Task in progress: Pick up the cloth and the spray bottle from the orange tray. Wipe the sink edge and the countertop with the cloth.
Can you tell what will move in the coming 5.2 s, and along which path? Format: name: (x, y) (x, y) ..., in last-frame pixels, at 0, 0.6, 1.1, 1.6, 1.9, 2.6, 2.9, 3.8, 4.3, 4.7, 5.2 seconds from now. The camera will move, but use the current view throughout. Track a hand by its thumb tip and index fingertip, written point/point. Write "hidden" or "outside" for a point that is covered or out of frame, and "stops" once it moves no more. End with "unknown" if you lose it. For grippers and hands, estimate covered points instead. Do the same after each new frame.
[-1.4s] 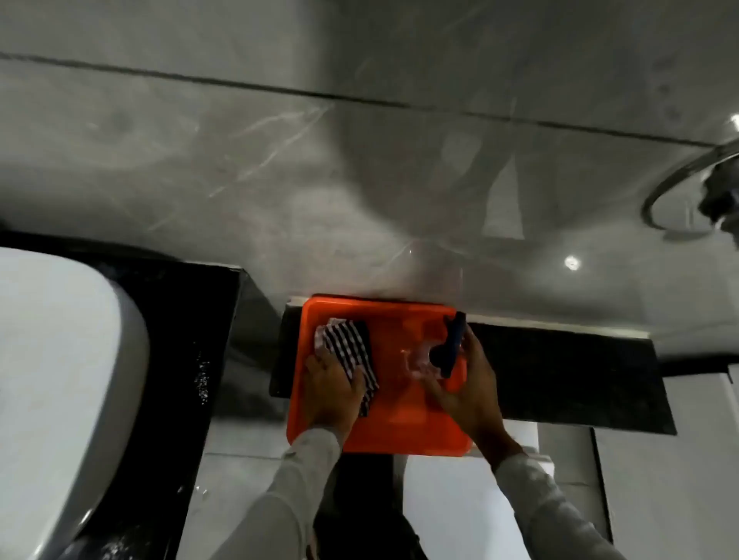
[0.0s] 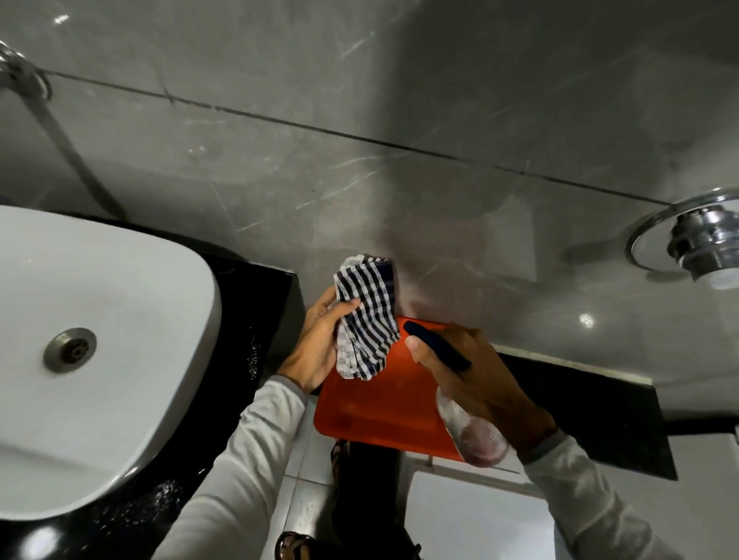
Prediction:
blue and white checkered cloth: (367, 315) (360, 345) (378, 370) (295, 321) (260, 289) (237, 392) (228, 401) (95, 558) (36, 492) (146, 515) outside
clear spray bottle with dark nozzle: (462, 398) (451, 368) (458, 377) (464, 373) stops
left hand: (359, 305)/(362, 286) (354, 332)/(352, 310) (365, 353)/(362, 342) (129, 354)/(118, 324) (10, 421)/(14, 402) (8, 424)/(18, 390) outside/(7, 392) outside/(109, 544) (15, 526)/(31, 480) (155, 558)/(152, 506) outside
right hand: (413, 335)/(426, 360) (441, 343)/(453, 321) (448, 373)/(460, 344) (278, 342)/(294, 305) (256, 304)/(246, 283) (228, 387)/(227, 365) (226, 385)/(227, 361) (13, 503)/(44, 439) (42, 497)/(57, 426) (38, 491)/(57, 422) (43, 502)/(49, 421)

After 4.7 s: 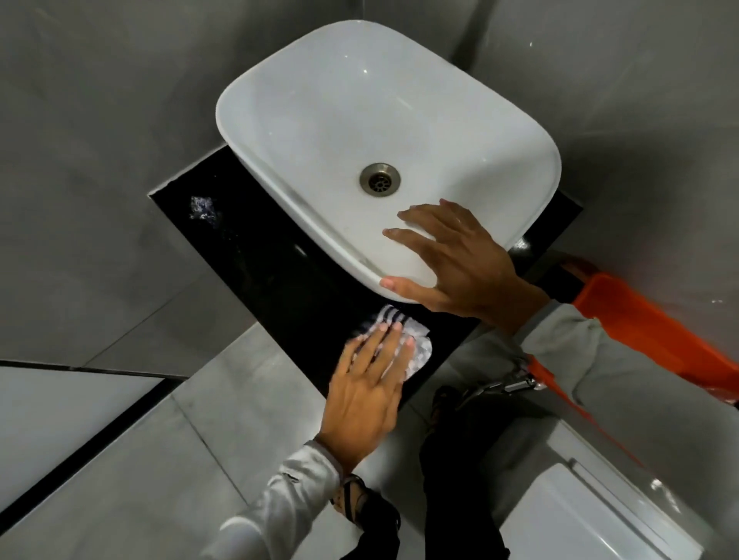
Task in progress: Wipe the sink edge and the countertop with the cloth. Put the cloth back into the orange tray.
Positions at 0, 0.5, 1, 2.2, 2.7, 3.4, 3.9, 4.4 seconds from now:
blue and white checkered cloth: (398, 339) (293, 255) (203, 180) (183, 226) (306, 365) (518, 398) (658, 363) (609, 334)
left hand: (395, 375)/(405, 336) (277, 272)/(296, 254) (218, 205)/(207, 178) (204, 242)/(174, 226) (329, 377)/(287, 355) (521, 439)/(467, 361) (645, 340)/(656, 341) (626, 319)/(615, 326)
right hand: (386, 269)/(403, 225) (387, 279)/(394, 222) (381, 278)/(390, 220) (384, 281)/(391, 223) (381, 275)/(392, 220) (512, 284)/(499, 292) (652, 319)/(664, 304) (615, 322)/(617, 316)

